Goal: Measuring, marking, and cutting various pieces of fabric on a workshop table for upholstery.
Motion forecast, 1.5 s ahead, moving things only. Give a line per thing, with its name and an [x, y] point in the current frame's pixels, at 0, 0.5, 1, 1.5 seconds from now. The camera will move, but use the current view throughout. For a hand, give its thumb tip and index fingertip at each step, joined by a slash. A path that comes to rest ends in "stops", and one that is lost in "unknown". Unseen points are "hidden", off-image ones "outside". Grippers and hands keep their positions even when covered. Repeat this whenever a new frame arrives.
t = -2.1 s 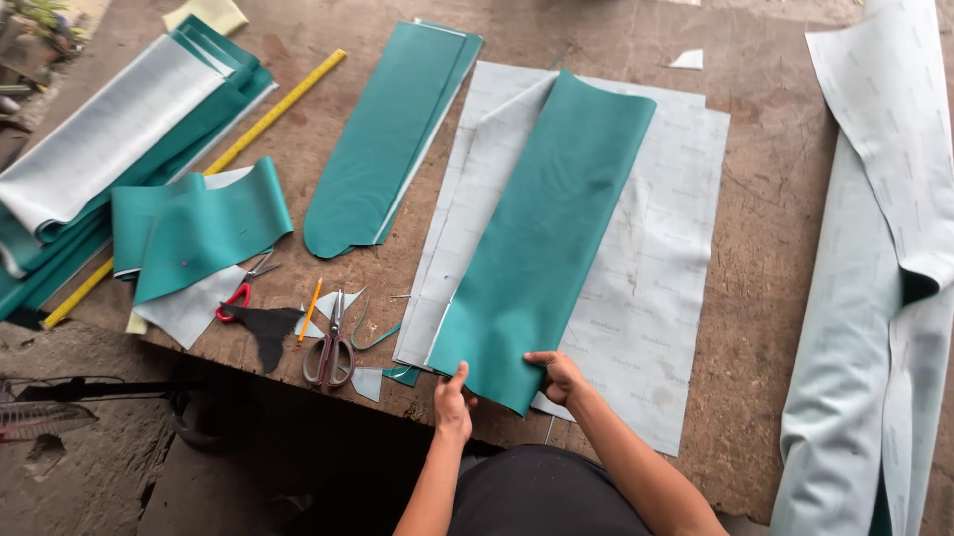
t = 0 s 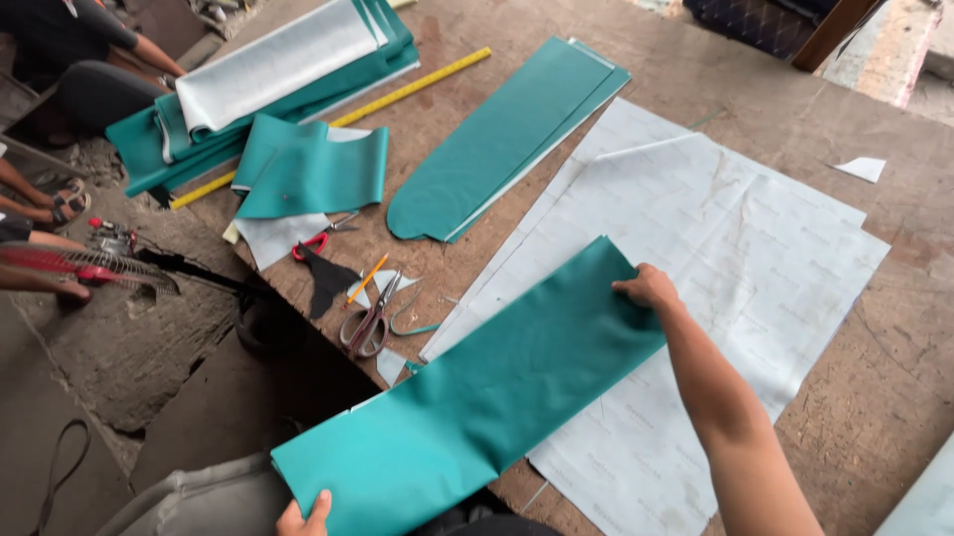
folded teal vinyl sheet: [477, 395] [507, 410] [577, 515] outside
left hand: [325, 492]/[325, 496] [301, 413]/[295, 436] [456, 280]/[449, 271] [754, 517]/[747, 495]
right hand: [612, 284]/[636, 276] [714, 364]/[720, 384] outside outside

